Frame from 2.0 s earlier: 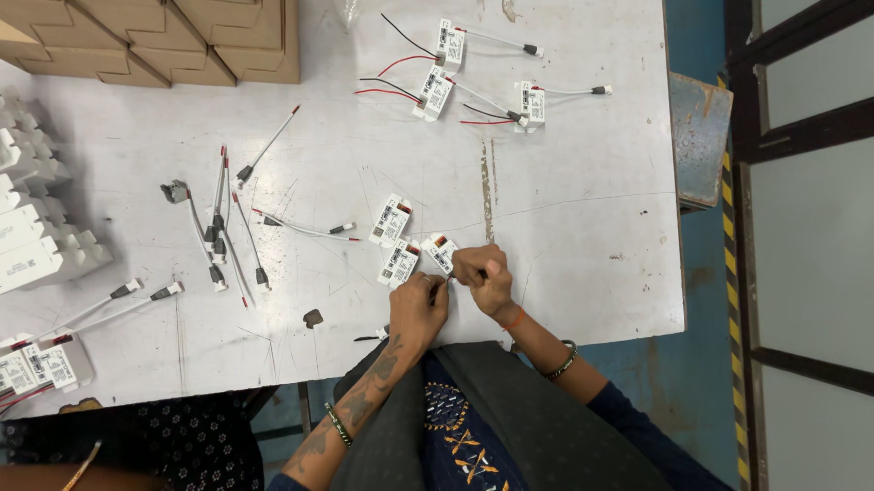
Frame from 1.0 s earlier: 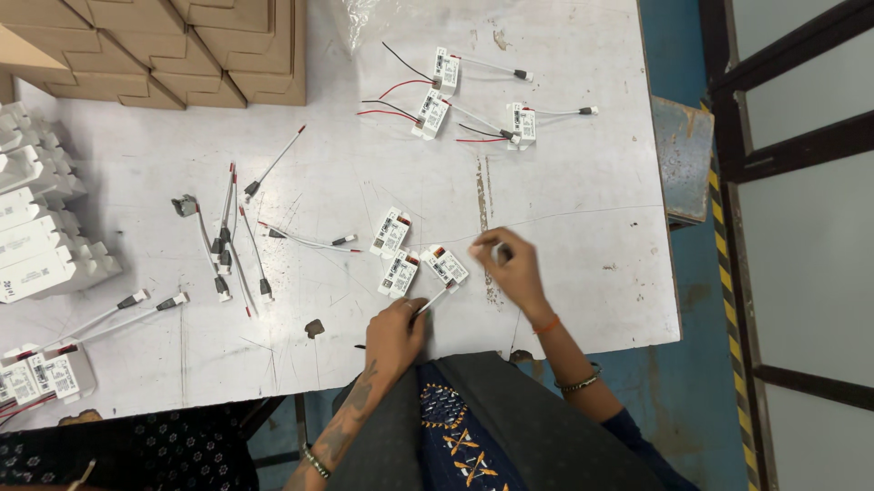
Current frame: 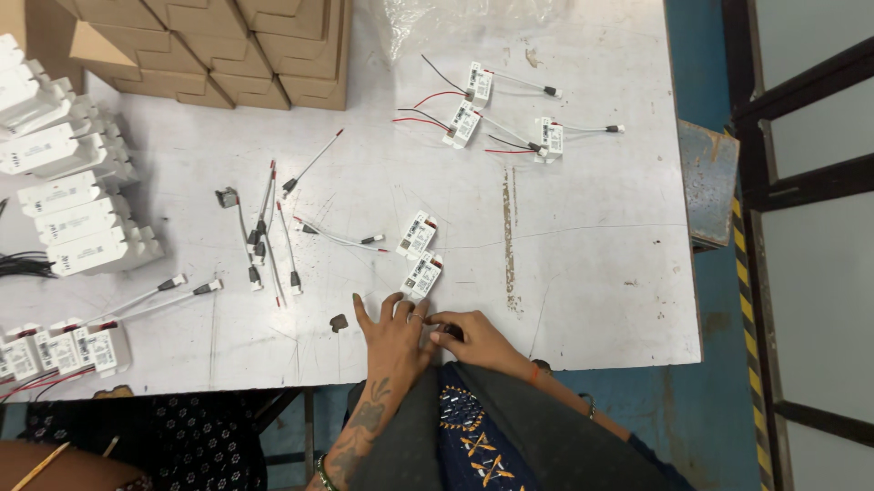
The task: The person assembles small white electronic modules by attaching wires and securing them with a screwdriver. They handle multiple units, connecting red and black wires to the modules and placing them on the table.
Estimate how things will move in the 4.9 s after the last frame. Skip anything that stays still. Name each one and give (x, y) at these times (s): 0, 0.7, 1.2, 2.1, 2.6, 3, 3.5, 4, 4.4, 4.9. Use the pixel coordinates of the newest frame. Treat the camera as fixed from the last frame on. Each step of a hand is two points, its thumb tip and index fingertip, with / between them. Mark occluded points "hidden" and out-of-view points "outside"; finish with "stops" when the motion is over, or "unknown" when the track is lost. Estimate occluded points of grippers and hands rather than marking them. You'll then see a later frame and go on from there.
white electronic module: (423, 295) (345, 332) (310, 315) (355, 306) (398, 290) (395, 288) (386, 284) (390, 310) (392, 301) (394, 292)
white electronic module: (422, 277) (419, 273) (429, 273) (439, 258) stops
black screwdriver: (451, 330) (455, 293) (473, 290) (444, 287) (439, 294) (430, 299) (420, 295) (437, 297) (440, 303) (445, 296)
white cable with connector: (392, 343) (305, 383) (287, 359) (318, 357) (380, 343) (380, 341) (348, 352) (320, 344) (337, 352) (358, 344)
left hand: (433, 339)/(423, 305) (356, 334)/(333, 310) (286, 266)/(286, 251) (360, 314)/(344, 293) (406, 317)/(401, 314) (405, 314)/(403, 312) (371, 325)/(372, 321) (338, 323)/(341, 313) (363, 330)/(363, 325) (384, 326)/(384, 319)
right hand: (434, 338)/(429, 322) (418, 299)/(403, 271) (431, 297)/(425, 266) (414, 282)/(419, 290) (449, 269)/(445, 304) (431, 286)/(440, 306) (421, 284)/(430, 306) (414, 311)/(377, 297) (398, 329)/(382, 283) (418, 313)/(386, 278)

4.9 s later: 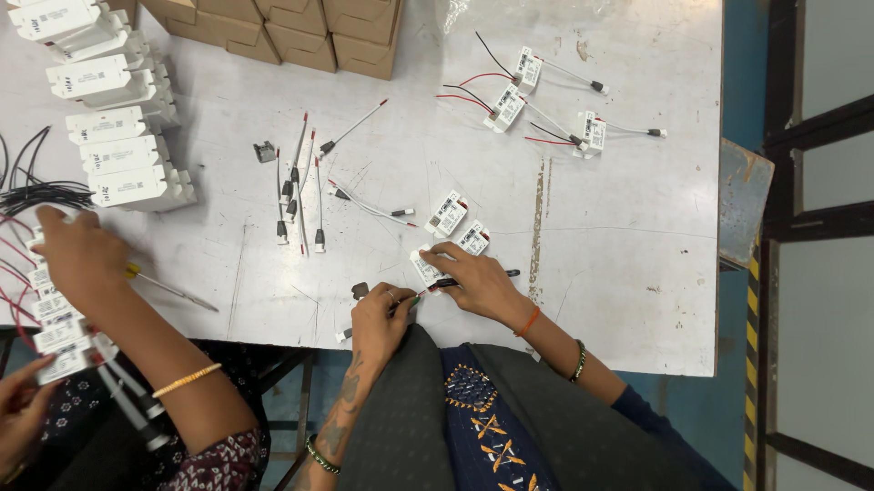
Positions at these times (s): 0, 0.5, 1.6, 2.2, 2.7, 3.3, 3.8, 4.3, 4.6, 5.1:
white electronic module: (427, 267) (428, 265) (429, 258) (428, 250) (436, 267) (438, 287) (594, 273) stops
white electronic module: (472, 240) (472, 240) (472, 240) (472, 240) (472, 240) (472, 240) (472, 240) (472, 240) (470, 253) (468, 264)
black screwdriver: (475, 278) (475, 275) (464, 274) (461, 270) (490, 285) (480, 294) (628, 303) (551, 270) (520, 275) (521, 289)
white cable with connector: (386, 312) (391, 313) (406, 307) (409, 302) (418, 314) (414, 332) (539, 279) (551, 273) stops
left hand: (412, 299)/(412, 292) (419, 297)/(420, 292) (433, 291)/(430, 289) (435, 286)/(431, 286) (424, 311)/(424, 305) (411, 303)/(409, 300) (345, 194)/(335, 201) (396, 237)/(407, 228) (400, 226)/(409, 217) (402, 228)/(403, 219)
right hand: (446, 291)/(421, 253) (433, 287)/(428, 258) (476, 258)/(471, 286) (464, 264)/(470, 283) (450, 298)/(437, 262) (454, 309)/(424, 272) (578, 294)/(592, 255) (521, 265)/(525, 235) (475, 276)/(475, 246) (467, 291)/(479, 251)

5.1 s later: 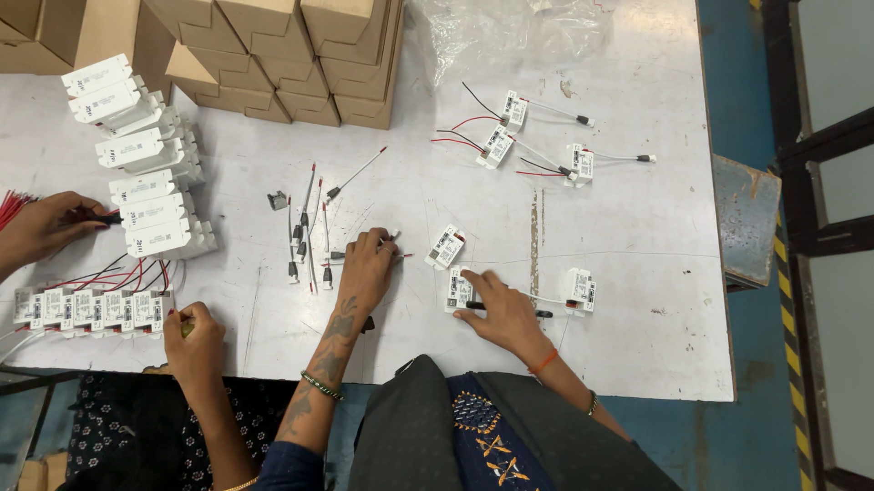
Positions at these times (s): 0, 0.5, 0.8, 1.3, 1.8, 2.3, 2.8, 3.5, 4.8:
white electronic module: (460, 289) (459, 310) (469, 291) (450, 291) (448, 288) (448, 288) (448, 288) (448, 291) (459, 287)
black screwdriver: (508, 310) (505, 308) (505, 295) (486, 300) (490, 313) (486, 320) (486, 320) (491, 308) (520, 279)
white cable with connector: (369, 255) (399, 268) (419, 277) (407, 333) (415, 330) (414, 331) (413, 331) (401, 337) (430, 325)
left hand: (394, 258)/(395, 249) (379, 236)/(382, 227) (421, 265)/(424, 259) (422, 316)/(421, 313) (432, 316)/(431, 312) (432, 315)/(430, 311) (432, 316)/(432, 311) (430, 319)/(430, 316) (455, 312)/(451, 313)
right hand: (457, 314)/(467, 276) (463, 328)/(461, 300) (452, 295)/(471, 261) (451, 296)/(456, 273) (453, 309)/(451, 310) (458, 305)/(451, 308) (454, 304)/(449, 311) (456, 316)/(448, 282) (550, 261)/(508, 281)

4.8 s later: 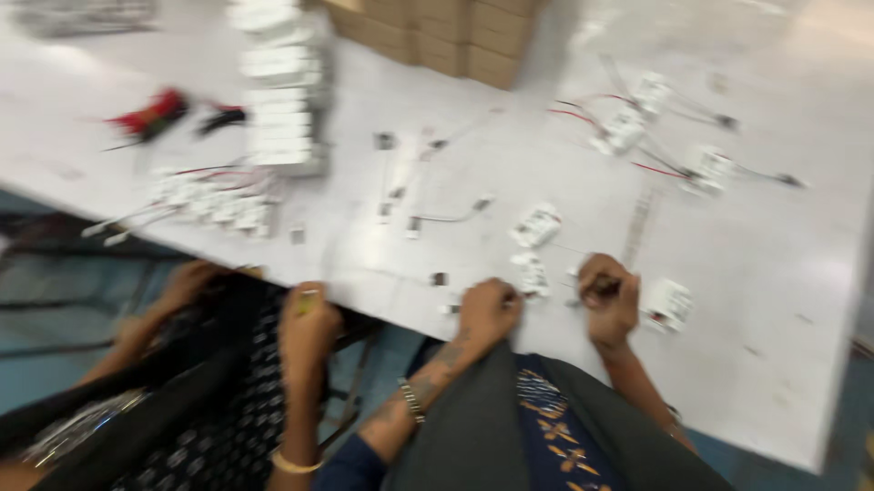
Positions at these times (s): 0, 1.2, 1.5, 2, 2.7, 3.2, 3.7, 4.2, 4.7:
white electronic module: (530, 276) (524, 272) (524, 273) (532, 280) (549, 289) (568, 297) (655, 294) (679, 300) (679, 300)
black screwdriver: (602, 286) (552, 303) (547, 307) (559, 307) (580, 302) (599, 322) (691, 327) (614, 287) (591, 299)
white cable with connector: (488, 303) (485, 306) (487, 307) (487, 309) (499, 310) (522, 317) (604, 276) (625, 284) (625, 284)
left hand: (520, 298)/(516, 298) (514, 304)/(510, 304) (514, 303)/(511, 302) (516, 307)/(519, 300) (515, 317)/(521, 310) (498, 324)/(508, 308) (483, 304)/(488, 282) (449, 259)/(447, 241) (377, 213)/(370, 206)
right hand: (642, 277)/(587, 285) (571, 297)/(560, 315) (567, 300)/(556, 317) (525, 309)/(526, 265) (534, 308)/(544, 263) (544, 321)/(561, 277) (631, 313)/(661, 276) (554, 274)/(578, 238) (541, 296)/(559, 253)

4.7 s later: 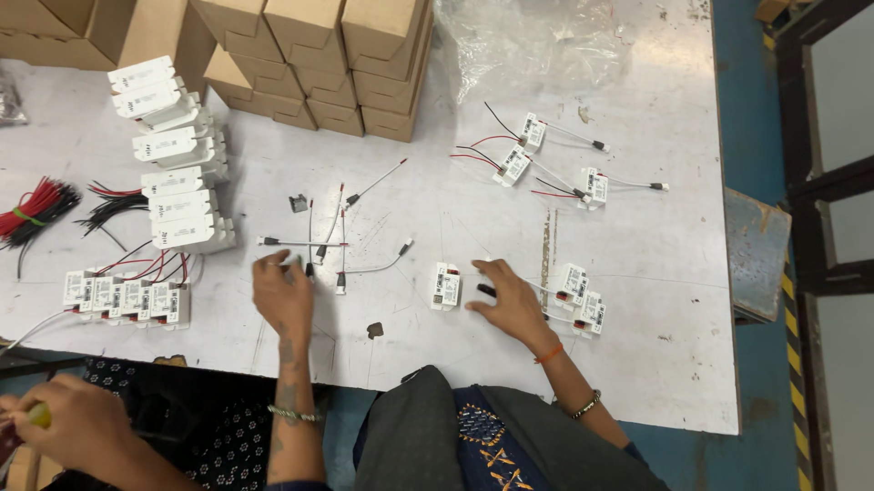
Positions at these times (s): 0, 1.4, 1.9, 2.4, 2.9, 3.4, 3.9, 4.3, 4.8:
white electronic module: (445, 286) (445, 309) (451, 299) (451, 299) (451, 299) (451, 299) (451, 299) (449, 302) (454, 306)
black screwdriver: (509, 301) (483, 325) (489, 312) (484, 324) (505, 308) (495, 312) (491, 342) (493, 322) (496, 321)
white cable with connector: (300, 244) (393, 332) (402, 304) (411, 325) (441, 340) (421, 349) (421, 356) (402, 345) (409, 346)
left hand: (296, 257)/(288, 252) (399, 332)/(401, 325) (383, 301)/(387, 300) (383, 324)/(366, 299) (454, 335)/(453, 328) (430, 338)/(438, 335) (434, 343)/(440, 344) (418, 333)/(417, 330) (433, 333)/(429, 331)
right hand: (466, 308)/(475, 266) (438, 333)/(439, 294) (464, 308)/(449, 312) (454, 330)/(452, 328) (475, 315)/(476, 320) (469, 312)/(468, 311) (453, 332)/(451, 331) (447, 328)/(452, 286) (465, 330)/(444, 295)

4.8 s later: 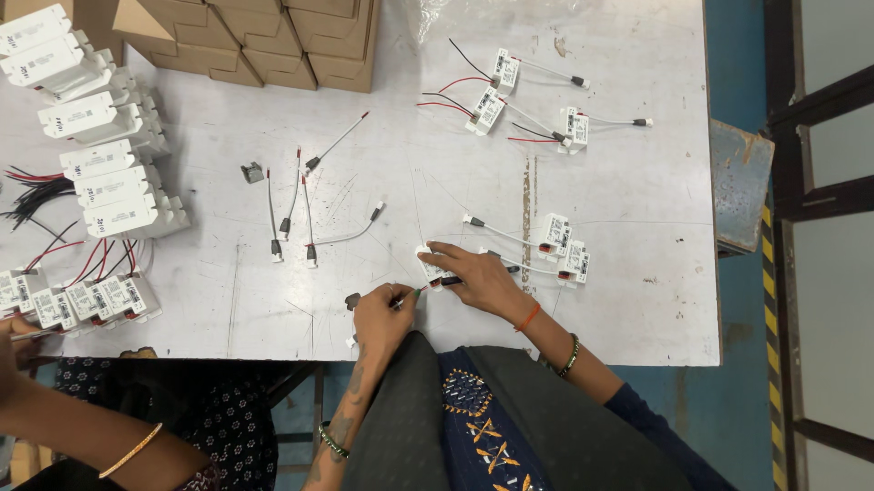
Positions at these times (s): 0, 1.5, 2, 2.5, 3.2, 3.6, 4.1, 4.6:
white electronic module: (432, 265) (441, 265) (436, 262) (434, 250) (433, 248) (431, 240) (434, 233) (434, 230)
black screwdriver: (478, 276) (495, 261) (469, 275) (469, 264) (465, 268) (466, 263) (467, 258) (470, 256)
white cable with connector: (389, 310) (410, 305) (412, 305) (413, 301) (413, 300) (416, 299) stops
left hand: (414, 293)/(410, 292) (434, 288)/(430, 288) (435, 290)/(432, 292) (435, 283)/(431, 286) (436, 283)/(433, 285) (436, 279)/(433, 281) (438, 276)/(435, 281) (440, 276)/(439, 276)
right hand: (447, 287)/(421, 254) (517, 233)/(489, 269) (478, 256)/(481, 281) (481, 247)/(483, 273) (474, 252)/(477, 275) (476, 253)/(480, 273) (477, 249)/(483, 269) (483, 243)/(488, 265)

